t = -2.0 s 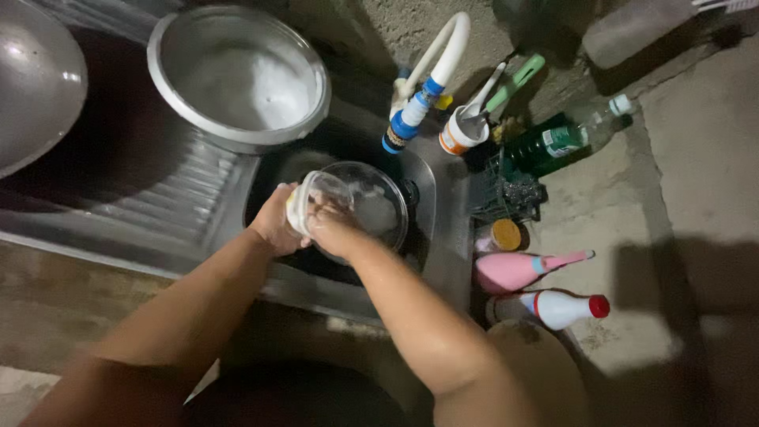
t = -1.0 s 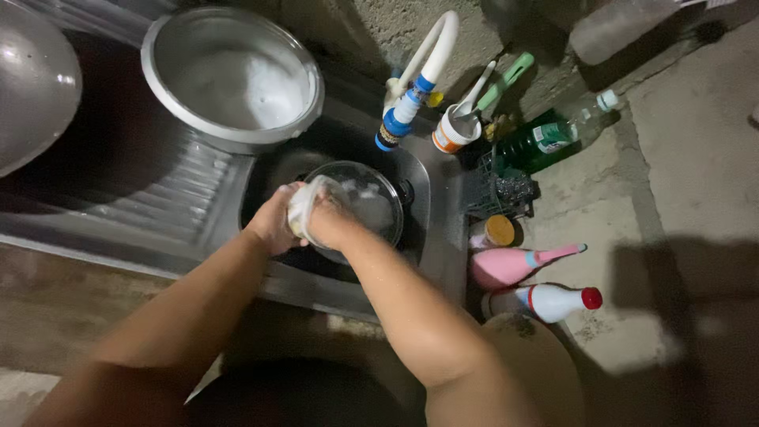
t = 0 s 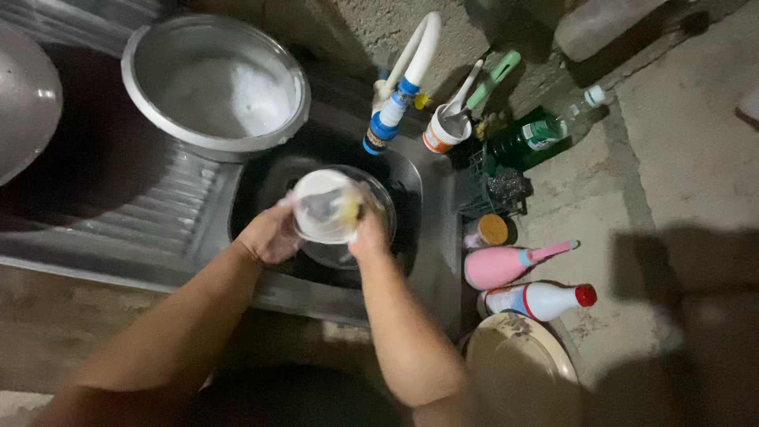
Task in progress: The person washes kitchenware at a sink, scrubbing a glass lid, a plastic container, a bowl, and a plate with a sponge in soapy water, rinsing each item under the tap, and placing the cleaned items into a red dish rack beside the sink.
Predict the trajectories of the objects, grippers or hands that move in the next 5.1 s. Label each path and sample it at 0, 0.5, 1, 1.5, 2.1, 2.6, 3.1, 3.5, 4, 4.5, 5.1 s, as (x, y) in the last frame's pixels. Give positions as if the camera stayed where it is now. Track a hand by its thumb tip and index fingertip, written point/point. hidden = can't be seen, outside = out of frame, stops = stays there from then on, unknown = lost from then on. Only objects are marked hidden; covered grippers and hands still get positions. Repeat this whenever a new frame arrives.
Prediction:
yellow sponge: (350, 209) (338, 203) (365, 197) (377, 200) (357, 197) (351, 203) (368, 227) (378, 222) (366, 197) (373, 225) (386, 230)
clear plastic container: (325, 206) (321, 192) (351, 231) (366, 224) (351, 207) (353, 214) (370, 218) (379, 221) (372, 220) (357, 206) (356, 234)
left hand: (300, 198)/(320, 197) (323, 211)/(321, 180) (329, 256)/(333, 255) (346, 249)/(360, 224) (324, 213)/(338, 216) (346, 243)/(350, 239) (332, 274)/(358, 250) (334, 260)/(353, 250) (332, 256)/(351, 242) (341, 235)/(351, 209) (338, 270)/(344, 259)
right hand: (360, 192)/(349, 187) (323, 222)/(349, 201) (358, 190)/(365, 190) (375, 194)/(371, 201) (352, 199)/(358, 190) (348, 202)/(350, 188) (361, 197)/(371, 188) (375, 181)/(374, 187) (368, 191)/(366, 185) (357, 221)/(385, 221) (372, 223)/(380, 231)

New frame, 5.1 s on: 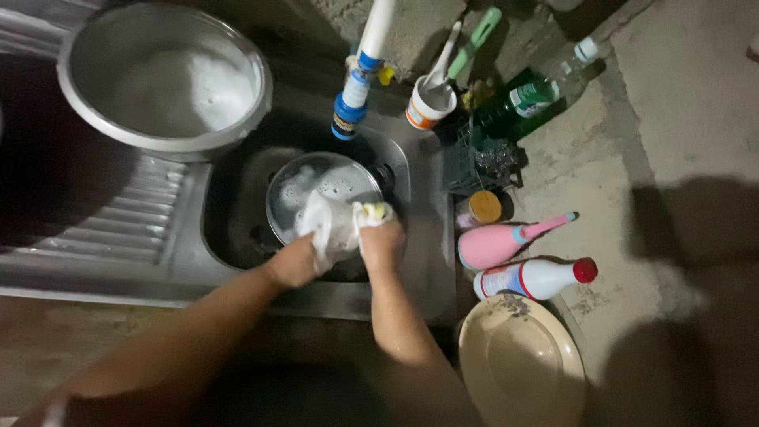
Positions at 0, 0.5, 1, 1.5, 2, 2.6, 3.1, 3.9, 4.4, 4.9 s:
yellow sponge: (374, 213) (388, 210) (389, 235) (418, 246) (519, 282) (484, 280) (187, 94) (280, 134) (300, 233) (299, 221)
clear plastic container: (330, 225) (326, 208) (320, 203) (339, 228) (339, 228) (339, 228) hidden hidden hidden hidden
clear plastic container: hidden hidden hidden hidden hidden (413, 268) (289, 224) (284, 185) (310, 204) (313, 200)
left hand: (328, 260)/(333, 248) (312, 245)/(314, 240) (314, 239)/(315, 234) (344, 258)/(352, 256) (457, 305)/(460, 296) (428, 266)/(430, 276) (286, 225)/(299, 224) (269, 191)/(269, 186) (273, 193)/(298, 192) (281, 182)/(313, 187)
right hand: (357, 209)/(368, 215) (380, 203)/(384, 205) (385, 223)/(388, 223) (417, 242)/(422, 230) (530, 287)/(536, 258) (543, 300)/(500, 244) (194, 114)/(186, 74) (289, 118)/(294, 101) (292, 229)/(297, 224) (305, 240)/(307, 223)

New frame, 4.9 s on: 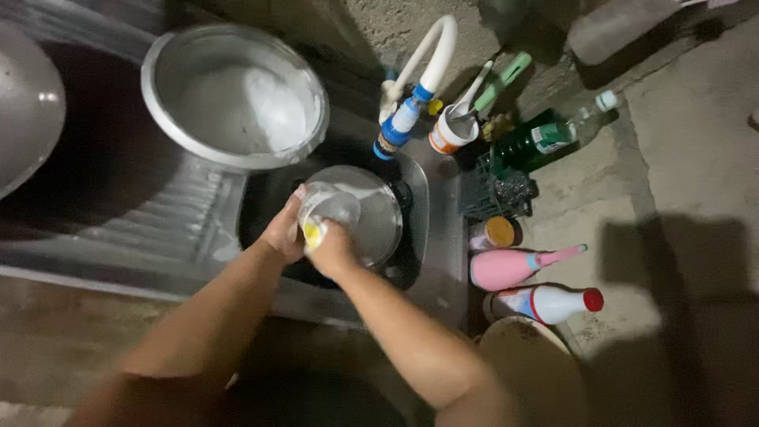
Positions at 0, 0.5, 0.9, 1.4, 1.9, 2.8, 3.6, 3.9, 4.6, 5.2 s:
yellow sponge: (312, 232) (314, 233) (312, 234) (327, 257) (320, 229) (313, 251) (323, 214) (309, 242) (318, 209) (327, 227)
clear plastic container: (328, 213) (330, 217) (332, 218) (337, 228) (331, 219) (330, 224) (322, 226) (320, 228) (320, 217) (321, 218)
left hand: (300, 194)/(329, 201) (302, 192)/(330, 198) (307, 195)/(335, 203) (319, 202)/(337, 204) (316, 197)/(335, 194) (316, 201)/(330, 190) (305, 194)/(333, 196) (308, 194)/(336, 197) (303, 194)/(335, 205) (302, 201)/(333, 208)
right hand: (316, 252)/(319, 235) (313, 254)/(322, 233) (313, 253)/(322, 235) (319, 259)/(319, 238) (317, 250)/(321, 237) (306, 251)/(313, 236) (325, 225)/(325, 218) (314, 243)/(317, 235) (317, 223)/(324, 214) (314, 237)/(321, 220)

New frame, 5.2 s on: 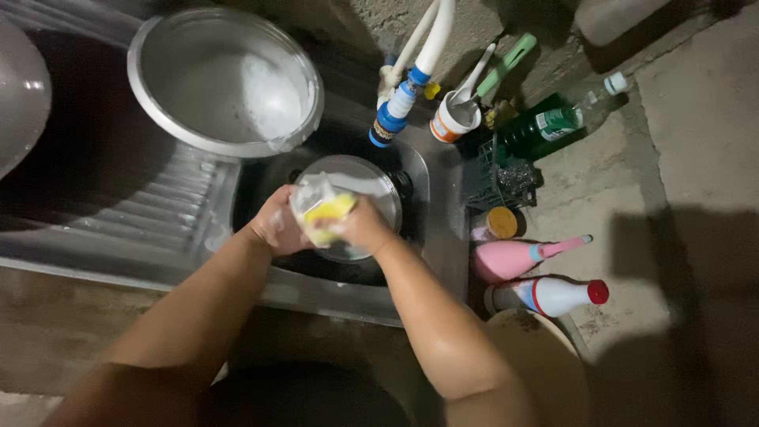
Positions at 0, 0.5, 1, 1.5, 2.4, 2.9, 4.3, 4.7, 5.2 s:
yellow sponge: (328, 215) (364, 205) (321, 194) (341, 208) (231, 107) (250, 86) stops
clear plastic container: (320, 205) (331, 185) (330, 213) (350, 221) (349, 222) (347, 226) hidden hidden hidden
left hand: (301, 188)/(333, 195) (329, 205)/(332, 172) (326, 236)/(343, 221) (341, 244)/(351, 237) (349, 245)/(359, 237) (347, 253)/(348, 244) (326, 225)/(322, 218) (327, 215)/(323, 198) (324, 216)/(318, 200)
right hand: (313, 225)/(321, 207) (347, 205)/(367, 191) (325, 191)/(333, 193) (367, 207)/(339, 200) (275, 112)/(283, 98) (406, 144)/(393, 159) (342, 161)/(329, 160) (344, 208)/(359, 200) (343, 210)/(347, 211)

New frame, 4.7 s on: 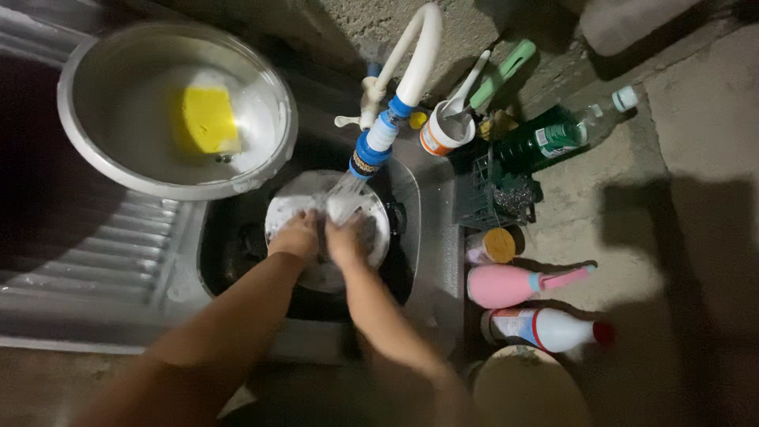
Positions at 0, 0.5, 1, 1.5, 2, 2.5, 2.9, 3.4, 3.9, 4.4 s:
clear plastic container: hidden hidden (319, 216) (325, 219) (332, 213) (365, 211) (336, 201) (350, 192) (353, 195) (345, 185)
left hand: (315, 236)/(311, 216) (312, 238)/(306, 220) (313, 234)/(311, 214) (314, 258)/(309, 251) (313, 228)/(309, 223) (328, 217)/(339, 194) (300, 198)/(314, 192) (302, 200)/(315, 195) (308, 201)/(320, 198) (257, 167)/(272, 162)
right hand: (334, 225)/(351, 215) (334, 228)/(338, 227) (320, 212)/(331, 210) (317, 228)/(325, 208) (343, 203)/(333, 196) (366, 220)/(359, 213) (369, 210)/(361, 197) (381, 202)/(372, 191) (363, 202)/(369, 198) (337, 213)/(343, 204)

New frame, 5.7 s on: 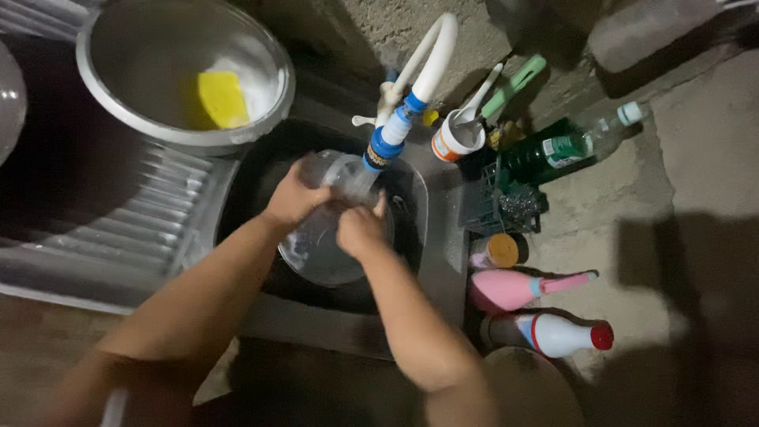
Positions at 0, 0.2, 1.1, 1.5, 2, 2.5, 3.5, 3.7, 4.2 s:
clear plastic container: (340, 181) (341, 178) (346, 195) (340, 204) (360, 191) (354, 184) (361, 187) (343, 182) (352, 181)
left hand: (336, 201)/(314, 158) (334, 198)/(307, 160) (320, 194)/(324, 179) (325, 184)/(335, 214) (326, 180)/(342, 173) (317, 183)/(333, 181) (343, 200)/(323, 181) (331, 191)/(319, 159) (340, 190)/(321, 152)
right hand: (334, 221)/(323, 211) (333, 206)/(321, 186) (335, 231)/(334, 210) (335, 197)/(340, 202) (393, 185)/(381, 181) (387, 198)/(383, 191) (349, 198)/(351, 189) (342, 216)/(339, 208) (331, 204)/(323, 183)

